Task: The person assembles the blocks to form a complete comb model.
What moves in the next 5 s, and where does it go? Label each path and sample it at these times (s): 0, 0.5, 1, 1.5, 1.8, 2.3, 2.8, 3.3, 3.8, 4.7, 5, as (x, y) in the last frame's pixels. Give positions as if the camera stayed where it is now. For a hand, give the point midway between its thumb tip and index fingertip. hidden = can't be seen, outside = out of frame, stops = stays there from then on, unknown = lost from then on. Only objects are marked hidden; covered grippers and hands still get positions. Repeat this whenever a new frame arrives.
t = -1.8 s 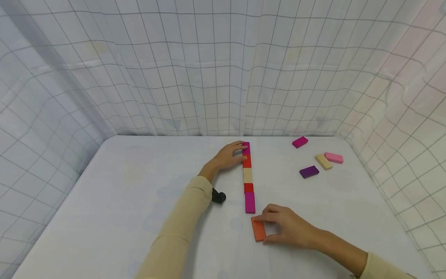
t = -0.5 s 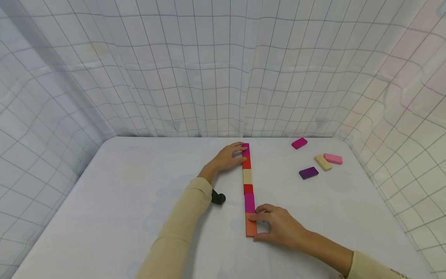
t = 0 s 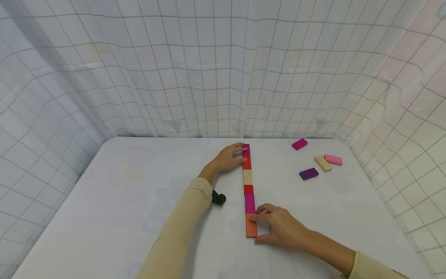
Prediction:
dark purple block: (309, 174) (309, 174) (309, 174) (309, 174) (310, 175) (294, 165) (275, 150) (262, 146) (256, 147) stops
right hand: (243, 229) (253, 225) (276, 188) (301, 177) (300, 175) (284, 165) (265, 151) (252, 147) (248, 147) (250, 145) (256, 143)

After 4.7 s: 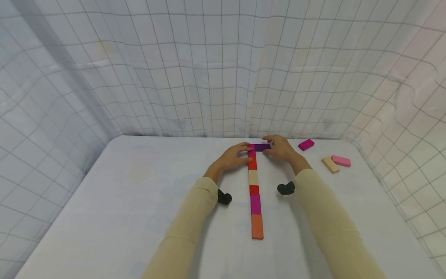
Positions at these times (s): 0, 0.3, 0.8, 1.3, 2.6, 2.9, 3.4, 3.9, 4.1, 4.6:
cream block: (330, 164) (330, 164) (330, 164) (330, 164) (330, 163) (328, 162) (319, 154) (304, 152) (297, 152) (275, 155)
right hand: (256, 145) (262, 143) (276, 140) (297, 143) (322, 165) (319, 162) (310, 154) (295, 152) (288, 152) (267, 154)

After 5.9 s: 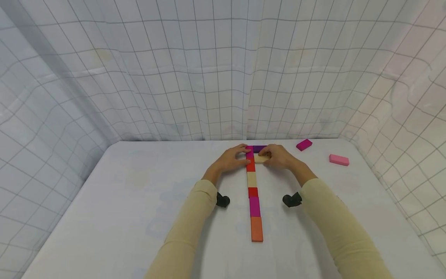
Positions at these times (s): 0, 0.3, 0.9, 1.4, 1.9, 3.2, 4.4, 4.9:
light pink block: (339, 160) (339, 160) (339, 160) (339, 160) (339, 160) (333, 160) (290, 159) (275, 166)
right hand: (254, 159) (255, 158) (274, 153) (298, 153) (322, 153) (323, 160) (281, 161) (266, 166)

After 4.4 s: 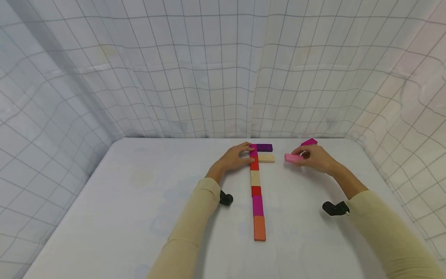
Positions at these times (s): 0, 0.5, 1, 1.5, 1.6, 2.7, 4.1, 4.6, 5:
light pink block: (294, 159) (279, 165) (268, 168) stops
right hand: (286, 160) (270, 165) (261, 169) (263, 168) (264, 169) (264, 171) (290, 146) (301, 145) (300, 147)

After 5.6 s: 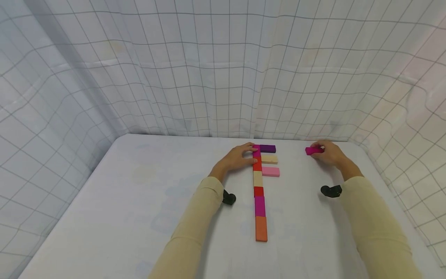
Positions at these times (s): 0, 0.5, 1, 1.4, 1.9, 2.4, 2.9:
magenta block: (314, 150) (314, 149) (307, 154) (298, 161) (285, 170) (276, 182) (273, 183)
right hand: (305, 151) (304, 151) (297, 155) (289, 162) (276, 172) (266, 182) (268, 184)

